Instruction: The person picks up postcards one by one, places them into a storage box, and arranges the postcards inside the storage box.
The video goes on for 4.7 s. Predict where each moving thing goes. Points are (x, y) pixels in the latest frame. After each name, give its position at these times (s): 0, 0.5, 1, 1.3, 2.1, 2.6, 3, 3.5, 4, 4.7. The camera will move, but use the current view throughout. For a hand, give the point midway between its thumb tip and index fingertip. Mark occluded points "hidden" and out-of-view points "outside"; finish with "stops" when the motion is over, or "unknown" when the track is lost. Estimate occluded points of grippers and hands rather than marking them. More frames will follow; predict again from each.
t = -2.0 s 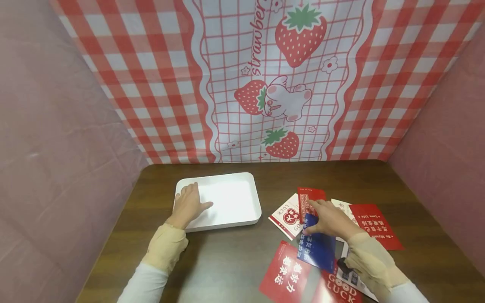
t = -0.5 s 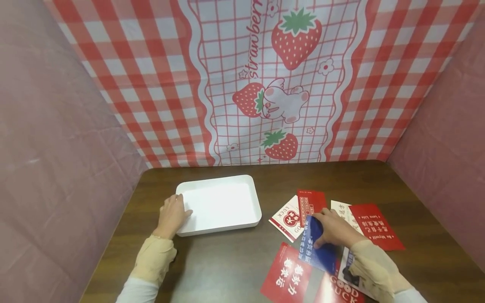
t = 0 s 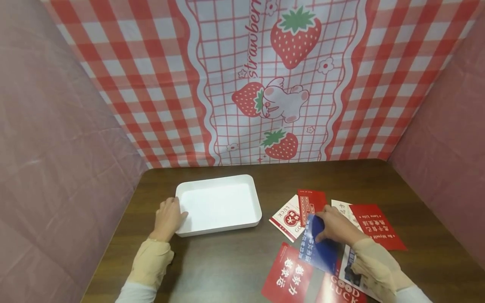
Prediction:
blue postcard with white text: (318, 246) (318, 245) (317, 242) (316, 241) (308, 237) (301, 227) (291, 214) (284, 207) (276, 189) (256, 193)
right hand: (318, 227) (318, 224) (317, 217) (317, 214) (319, 211) (318, 204) (310, 197) (306, 191) (300, 181) (281, 186)

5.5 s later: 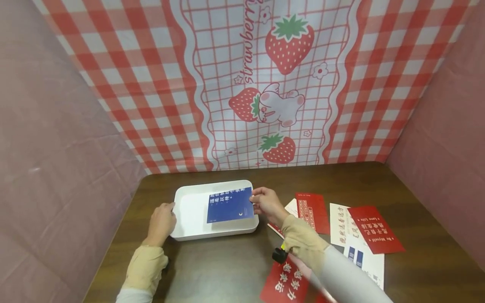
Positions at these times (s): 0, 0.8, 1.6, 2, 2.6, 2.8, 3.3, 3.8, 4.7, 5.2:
blue postcard with white text: (230, 205) (222, 214) (218, 219) stops
red postcard with rows of boxed characters: (312, 213) (312, 213) (312, 213) (312, 213) (312, 213) (312, 213) (312, 213) (312, 213) (312, 213) (297, 214)
right hand: (255, 197) (245, 205) (247, 206) (252, 205) (258, 201) (260, 201) (266, 199) (274, 199) (286, 200) (296, 202)

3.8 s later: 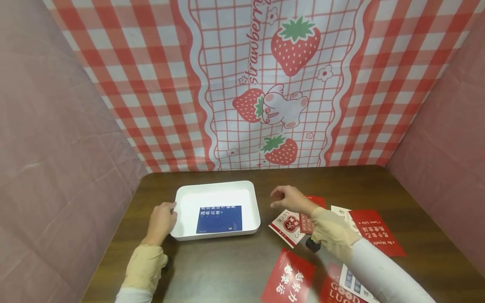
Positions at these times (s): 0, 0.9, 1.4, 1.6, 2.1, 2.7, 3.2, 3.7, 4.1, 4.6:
right hand: (276, 200) (287, 202) (298, 204) (302, 206) (306, 208) (307, 207) (309, 206) (312, 203) stops

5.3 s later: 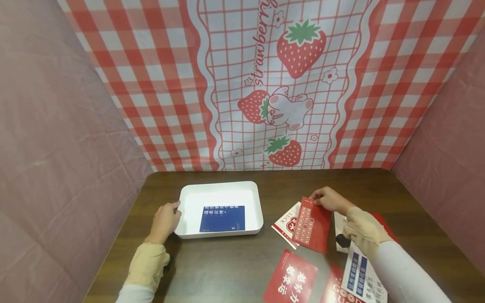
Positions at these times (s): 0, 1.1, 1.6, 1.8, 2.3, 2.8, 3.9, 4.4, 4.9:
red postcard with rows of boxed characters: (311, 225) (301, 217) (296, 214) (293, 212) (287, 207) (278, 202) (261, 196) (250, 198) (241, 203)
right hand: (316, 202) (311, 194) (309, 193) (307, 192) (303, 190) (296, 187) (283, 188) (273, 192) (264, 196)

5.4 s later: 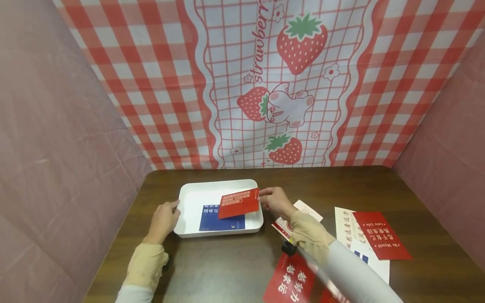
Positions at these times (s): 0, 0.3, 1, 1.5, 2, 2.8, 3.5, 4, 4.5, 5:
white GOOD LUCK postcard with red emblem: (288, 226) (288, 226) (288, 226) (288, 226) (288, 226) (297, 227) (295, 225) (298, 229) (295, 230) (290, 229)
right hand: (262, 196) (267, 195) (279, 195) (284, 199) (291, 207) (299, 215) (304, 214) (306, 214) (309, 212) (306, 208)

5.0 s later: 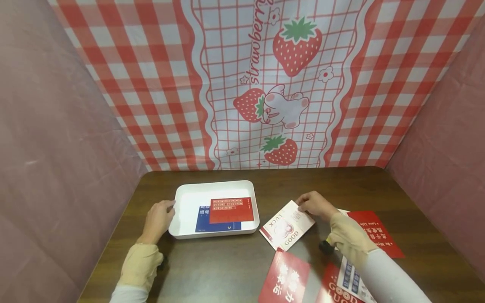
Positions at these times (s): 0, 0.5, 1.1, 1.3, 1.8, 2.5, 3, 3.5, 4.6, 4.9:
white GOOD LUCK postcard with red emblem: (287, 226) (285, 224) (288, 218) (289, 216) (284, 205) (269, 195) (257, 192) (244, 192) (227, 212) (227, 212)
right hand: (301, 208) (299, 204) (302, 199) (302, 198) (301, 191) (291, 185) (280, 183) (267, 185) (257, 197) (261, 198)

